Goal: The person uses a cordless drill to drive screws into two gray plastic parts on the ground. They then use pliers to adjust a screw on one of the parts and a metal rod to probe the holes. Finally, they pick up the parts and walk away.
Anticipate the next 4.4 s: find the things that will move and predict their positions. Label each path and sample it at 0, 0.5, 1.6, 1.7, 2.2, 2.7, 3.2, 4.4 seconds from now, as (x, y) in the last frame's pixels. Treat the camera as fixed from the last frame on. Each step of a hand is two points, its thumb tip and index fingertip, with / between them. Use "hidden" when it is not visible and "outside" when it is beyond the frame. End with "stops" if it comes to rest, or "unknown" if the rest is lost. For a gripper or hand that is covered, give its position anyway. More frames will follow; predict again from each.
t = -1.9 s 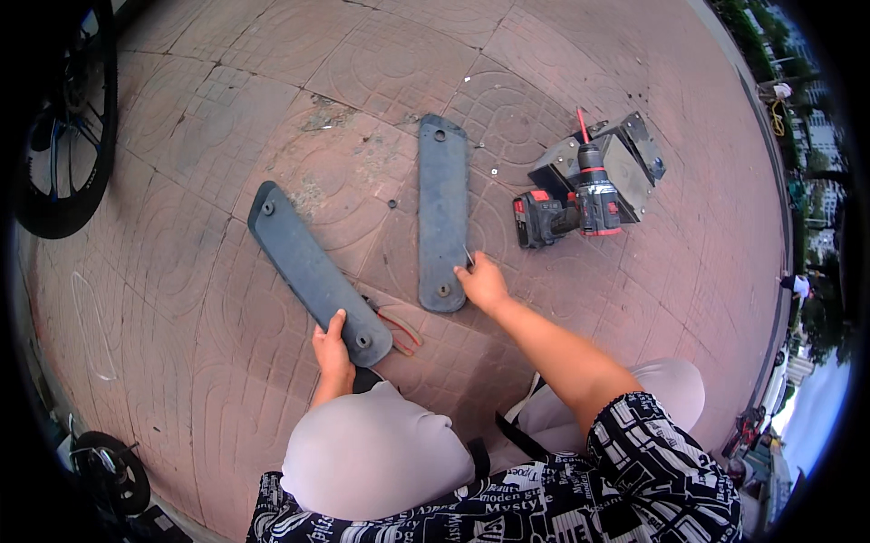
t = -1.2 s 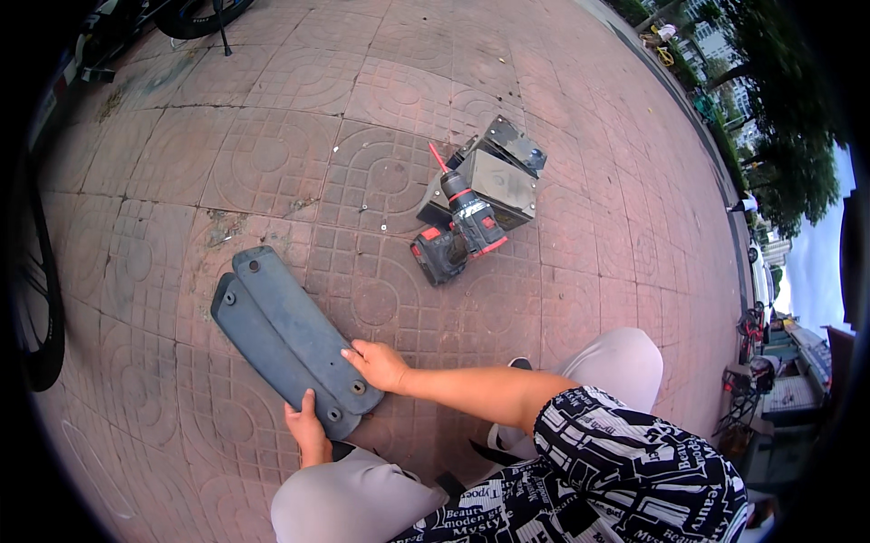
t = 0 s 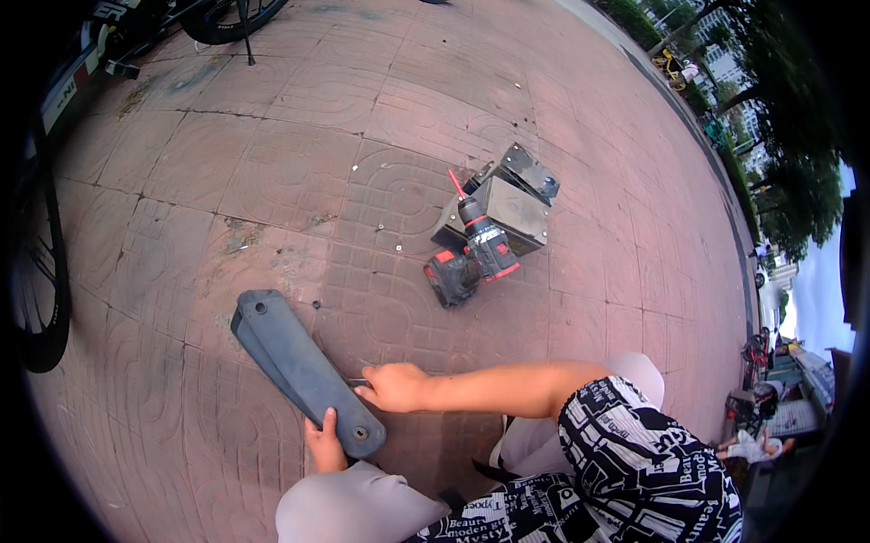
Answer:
gray plastic cover panel: (275, 373) (301, 377) hidden hidden hidden hidden hidden hidden
gray plastic cover panel: (309, 373) (337, 389) (346, 382) (361, 389) (365, 509) outside hidden (591, 237)
thin metal rod: (356, 380) (456, 420) (501, 511) (515, 517) (691, 467) hidden hidden hidden
left hand: (330, 412)/(322, 402) (350, 435)/(342, 423) (362, 423)/(354, 421) (382, 422)/(375, 420) outside/(366, 536) unknown
right hand: (366, 391)/(378, 385) (475, 426)/(477, 422) (518, 514)/(524, 508) (529, 515)/(528, 510) (696, 477)/(691, 476) (700, 514)/(691, 511) (710, 435)/(701, 439) (720, 207)/(719, 216)

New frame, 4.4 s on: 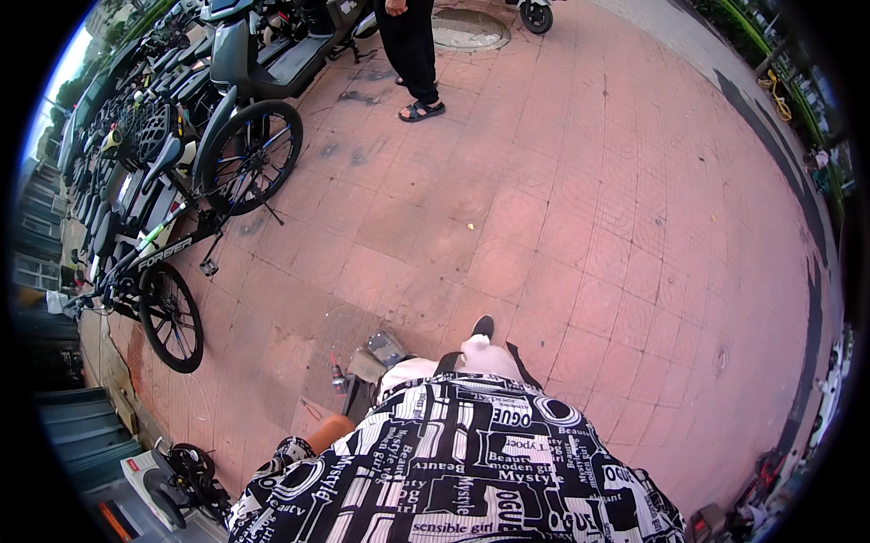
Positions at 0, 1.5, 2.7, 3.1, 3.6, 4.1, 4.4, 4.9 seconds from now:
gray plastic cover panel: hidden (438, 498) (395, 521) (351, 522) (342, 512) (437, 518) (431, 514) (423, 508)
gray plastic cover panel: (359, 399) (443, 489) (402, 510) (364, 512) (363, 503) (448, 510) (444, 507) (437, 501)
thin metal rod: hidden hidden hidden (415, 399) (383, 515) (457, 387) (515, 352) (517, 354)
left hand: (356, 435)/(351, 432) (454, 498)/(454, 498) (417, 522)/(417, 519) (383, 530)/(382, 523) (393, 540)/(384, 530) (455, 525)/(451, 524) (462, 522)/(457, 522) (434, 501)/(428, 499)
right hand: (552, 411)/(558, 415) (508, 342)/(513, 343) (498, 357)/(502, 359) (427, 406)/(432, 403) (394, 509)/(389, 502) (470, 393)/(476, 384) (526, 361)/(533, 354) (526, 367)/(533, 361)

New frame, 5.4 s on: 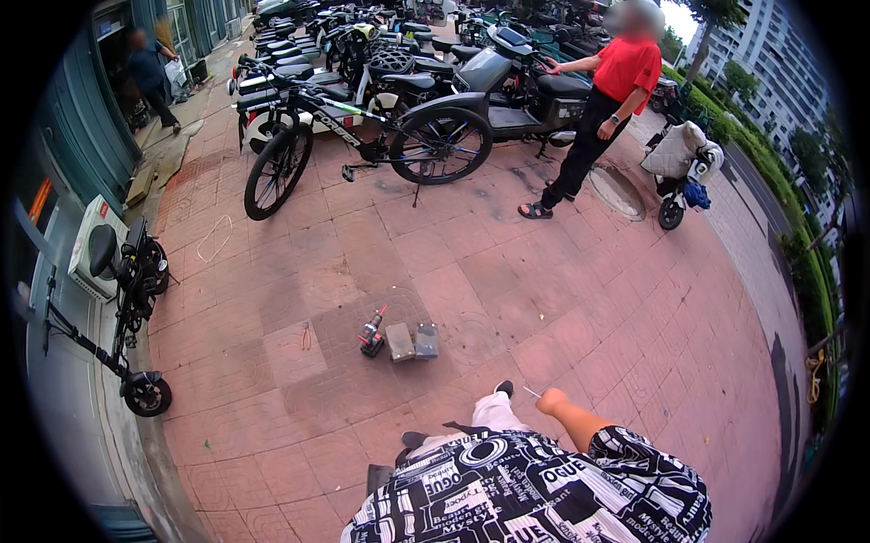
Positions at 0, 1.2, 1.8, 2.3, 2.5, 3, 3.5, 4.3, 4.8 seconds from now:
gray plastic cover panel: hidden (331, 502) (410, 520) (304, 513) (242, 502) (160, 426) (128, 360) (139, 378) (157, 292)
gray plastic cover panel: (381, 479) (348, 493) (414, 504) (309, 499) (248, 490) (168, 418) (135, 356) (149, 381) (165, 300)
thin metal rod: (531, 392) (423, 316) (371, 327) (321, 336) (301, 339) (219, 328) (155, 315) (220, 330) (271, 338)
left hand: (375, 455)/(367, 455) (362, 509)/(358, 512) (429, 520)/(436, 521) (319, 511)/(324, 514) (260, 509)/(262, 511) (172, 445)/(175, 446) (133, 385)/(134, 386) (139, 404)/(142, 404) (149, 325)/(152, 324)
right hand: (539, 402)/(543, 403) (434, 326)/(438, 322) (400, 310)/(405, 305) (351, 315)/(358, 316) (301, 333)/(307, 338) (238, 335)/(245, 337) (158, 312)/(163, 315) (253, 372)/(264, 374) (264, 349)/(277, 352)

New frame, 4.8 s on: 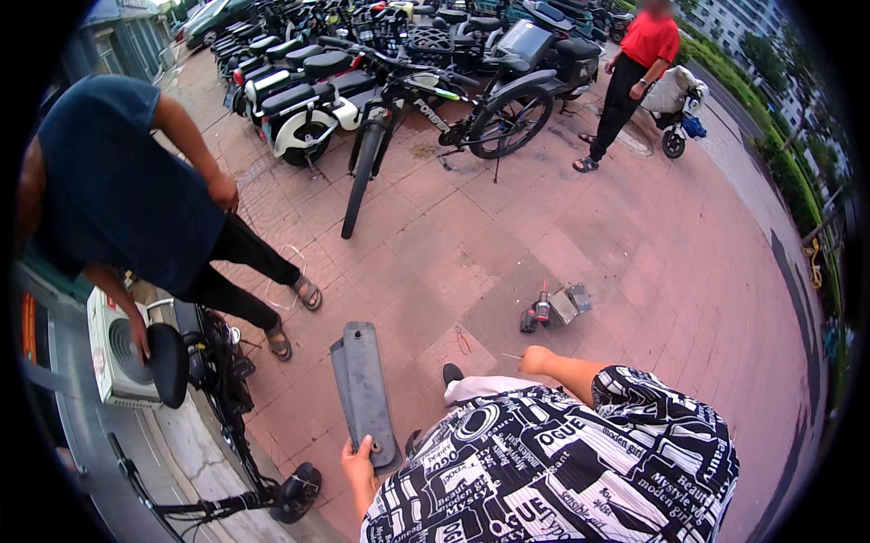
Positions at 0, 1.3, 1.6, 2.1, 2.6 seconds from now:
gray plastic cover panel: (343, 390) (267, 275) (252, 239) (236, 195) (194, 196)
gray plastic cover panel: (367, 392) (281, 274) (265, 231) (245, 187) (202, 188)
left hand: (368, 439)/(362, 433) (269, 291)/(267, 298) (260, 245)/(263, 254) (244, 197)/(247, 204) (199, 198)/(198, 209)
right hand: (517, 370)/(524, 366) (441, 294)/(449, 300) (414, 237)/(421, 241) (384, 210)/(388, 211) (285, 166)/(288, 165)

